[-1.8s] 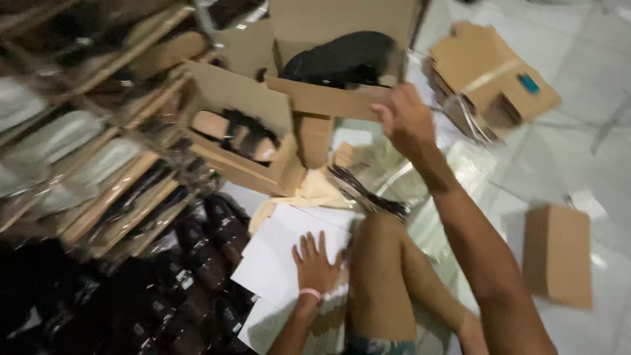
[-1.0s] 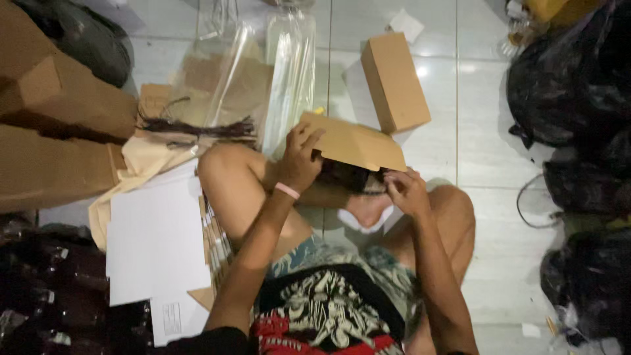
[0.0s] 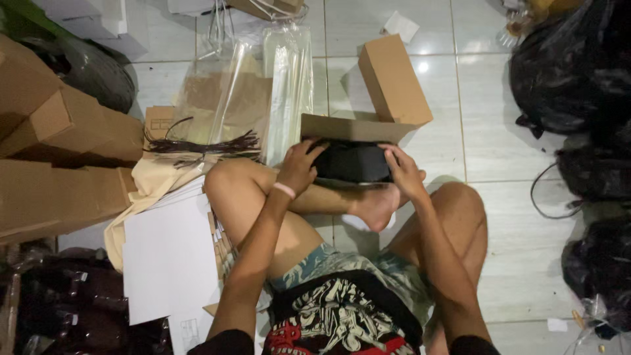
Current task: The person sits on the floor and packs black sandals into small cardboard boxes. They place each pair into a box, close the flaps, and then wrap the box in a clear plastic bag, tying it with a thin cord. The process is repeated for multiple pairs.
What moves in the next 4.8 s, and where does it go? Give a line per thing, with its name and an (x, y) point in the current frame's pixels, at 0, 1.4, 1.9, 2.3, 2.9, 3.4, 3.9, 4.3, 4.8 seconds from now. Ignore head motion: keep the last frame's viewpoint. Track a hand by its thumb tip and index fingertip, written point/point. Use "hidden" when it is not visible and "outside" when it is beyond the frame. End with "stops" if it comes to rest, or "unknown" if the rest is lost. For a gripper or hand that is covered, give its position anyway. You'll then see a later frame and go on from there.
small brown cardboard shoe box: (355, 155) (338, 162) (343, 163) (339, 161) (328, 157) (334, 163) (336, 163) (338, 164) (345, 159)
left hand: (320, 165)/(328, 139) (300, 164)/(291, 140) (302, 168)/(298, 163) (308, 177)/(294, 163) (308, 171)/(295, 163) (300, 169)/(289, 140) (315, 184)/(318, 171) (317, 186)/(320, 176) (313, 175)/(329, 165)
right hand: (379, 147)/(373, 140) (383, 169)/(390, 146) (377, 186)/(380, 156) (365, 185)/(382, 155) (338, 142)/(347, 119) (331, 181)/(319, 162) (346, 184)/(334, 168) (356, 187)/(344, 173) (353, 190)/(347, 169)

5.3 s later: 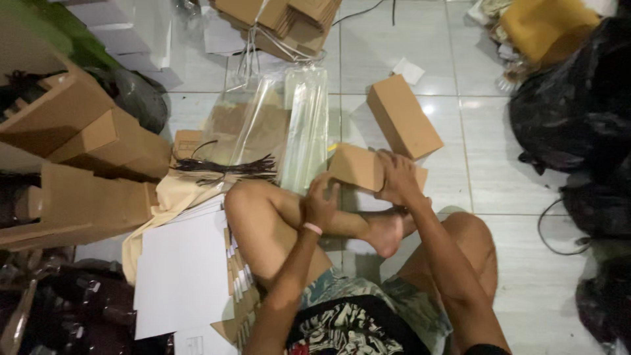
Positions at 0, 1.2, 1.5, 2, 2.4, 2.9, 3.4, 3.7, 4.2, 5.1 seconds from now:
small brown cardboard shoe box: (373, 174) (331, 184) (336, 182) (340, 182) (340, 186) (285, 135) (253, 141) (268, 150) stops
small brown cardboard shoe box: (404, 116) (405, 126) (405, 154) (385, 160) (381, 162) (369, 155) (371, 150) (361, 132) (297, 97) (300, 115)
open cardboard box with tan-soled black sandals: (54, 202) (54, 202) (54, 202) (54, 202) (54, 202) (54, 202) (54, 202) (54, 202) (54, 202) (68, 207)
small brown cardboard shoe box: (113, 204) (113, 204) (113, 204) (113, 204) (113, 204) (113, 204) (113, 204) (113, 204) (113, 204) (147, 231)
left hand: (340, 179)/(331, 165) (306, 173)/(334, 169) (309, 171)/(330, 165) (316, 167)/(338, 165) (319, 173)/(340, 170) (262, 134)/(261, 131) (233, 151)/(232, 151) (246, 229)/(228, 224) (259, 227)/(237, 221) (268, 225)/(246, 220)
right hand: (370, 193)/(375, 143) (400, 158)/(437, 136) (412, 169)/(453, 163) (383, 179)/(431, 157) (382, 193)/(427, 164) (359, 197)/(386, 157) (359, 170)/(365, 137) (360, 152)/(380, 117) (303, 123)/(307, 83) (180, 229)/(169, 172)

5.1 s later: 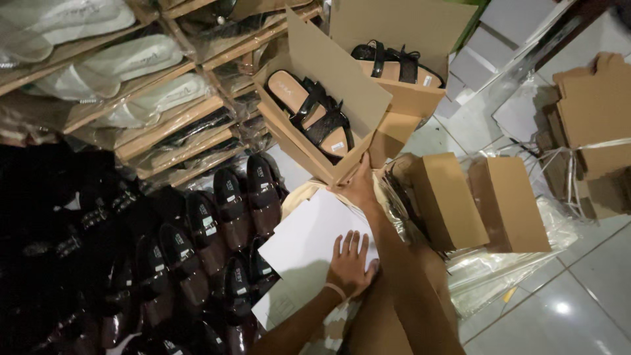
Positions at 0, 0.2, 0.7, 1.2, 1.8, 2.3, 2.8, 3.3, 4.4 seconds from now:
open cardboard box with tan-soled black sandals: (315, 113) (315, 113) (312, 122) (315, 124) (470, 237) outside outside outside outside
small brown cardboard shoe box: (308, 166) (299, 160) (295, 161) (324, 163) (372, 167) outside outside outside outside
small brown cardboard shoe box: hidden hidden hidden hidden (327, 142) (549, 337) outside stops
left hand: (373, 261)/(363, 234) (371, 270)/(363, 238) (367, 276)/(358, 248) (259, 117)/(270, 112) (295, 144)/(303, 130) (552, 340)/(559, 326) outside outside outside
right hand: (321, 187)/(364, 141) (322, 189)/(358, 151) (323, 192)/(352, 162) (323, 189)/(342, 164) (418, 268)/(430, 245) outside outside outside outside

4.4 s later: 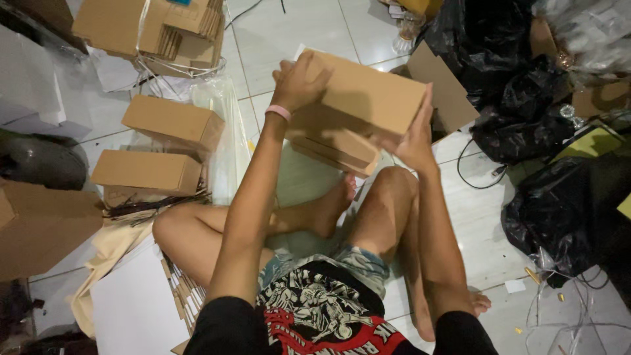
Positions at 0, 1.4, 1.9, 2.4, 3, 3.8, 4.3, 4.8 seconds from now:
small brown cardboard shoe box: (146, 173) (146, 173) (170, 185) (211, 175) (373, 151) (370, 149) (370, 149) (370, 173)
small brown cardboard shoe box: (363, 99) (475, 220) (475, 220) (475, 220) (475, 220) (490, 225) (478, 168) (390, 152)
small brown cardboard shoe box: (335, 151) (356, 152) (357, 157) (359, 160) (363, 177) stops
left hand: (336, 69)/(320, 49) (316, 127)/(315, 121) (185, 178)/(187, 154) (229, 189)/(220, 148) (383, 183)/(412, 144) (352, 173)/(337, 130) (369, 171)/(377, 150) (342, 152)/(327, 117)
right hand: (375, 142)/(431, 85) (410, 141)/(403, 138) (424, 156)/(422, 148) (412, 168)/(408, 154) (427, 174)/(418, 155) (452, 195)/(495, 184) (460, 205)/(506, 167) (426, 140)/(438, 107)

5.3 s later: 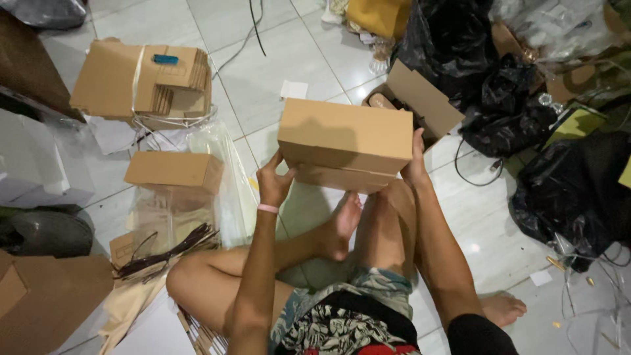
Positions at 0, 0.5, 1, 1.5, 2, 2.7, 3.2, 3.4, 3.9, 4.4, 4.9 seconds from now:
open cardboard box with tan-soled black sandals: (409, 104) (409, 104) (483, 50) (361, 104) (362, 111) (362, 115) (362, 107) stops
small brown cardboard shoe box: (345, 135) (346, 153) stops
clear plastic bag: (235, 187) (235, 187) (235, 187) (235, 187) (235, 187) (235, 187) (235, 187) (235, 187) (226, 191) (215, 183) (208, 193)
left hand: (300, 162)/(285, 139) (287, 171)/(280, 163) (259, 146)/(255, 134) (303, 125)/(287, 88) (305, 128)/(291, 112) (328, 80)/(309, 66) (261, 121)/(253, 117) (260, 205)/(229, 193) (246, 218)/(246, 214) (242, 196)/(239, 197) (235, 200)/(228, 191)
right hand: (426, 121)/(402, 105) (405, 156)/(412, 151) (498, 127)/(516, 122) (432, 128)/(435, 102) (417, 142)/(425, 116) (419, 142)/(414, 141) (441, 162)/(455, 145) (383, 193)/(386, 192) (343, 220)/(342, 213) (292, 223)/(290, 213) (215, 214)/(215, 220)

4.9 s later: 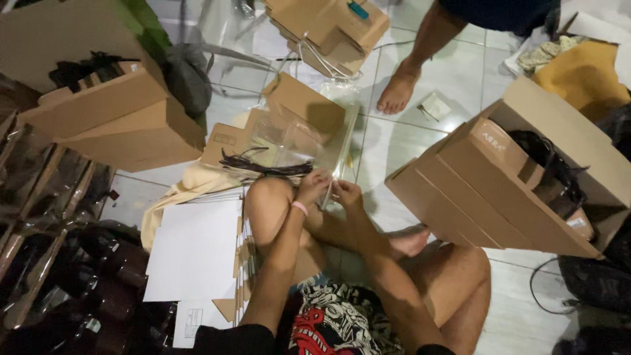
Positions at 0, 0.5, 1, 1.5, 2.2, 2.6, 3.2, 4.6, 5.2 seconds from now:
clear plastic bag: (338, 148) (328, 151) (334, 150) (324, 153) (353, 168) (441, 247) (472, 285) (465, 300) (449, 268)
left hand: (341, 165)/(338, 153) (341, 184)/(328, 158) (346, 186)/(334, 168) (311, 149)/(308, 160) (263, 143)/(256, 139) (386, 218)/(392, 196) (425, 226)/(428, 224) (432, 253)/(424, 241) (429, 235)/(447, 192)
right hand: (323, 166)/(316, 169) (328, 171)/(327, 181) (339, 173)/(340, 182) (361, 155)/(358, 162) (454, 174)/(444, 171) (533, 222)/(515, 214) (532, 255)/(519, 256) (454, 268)/(439, 249) (430, 300)/(420, 287)

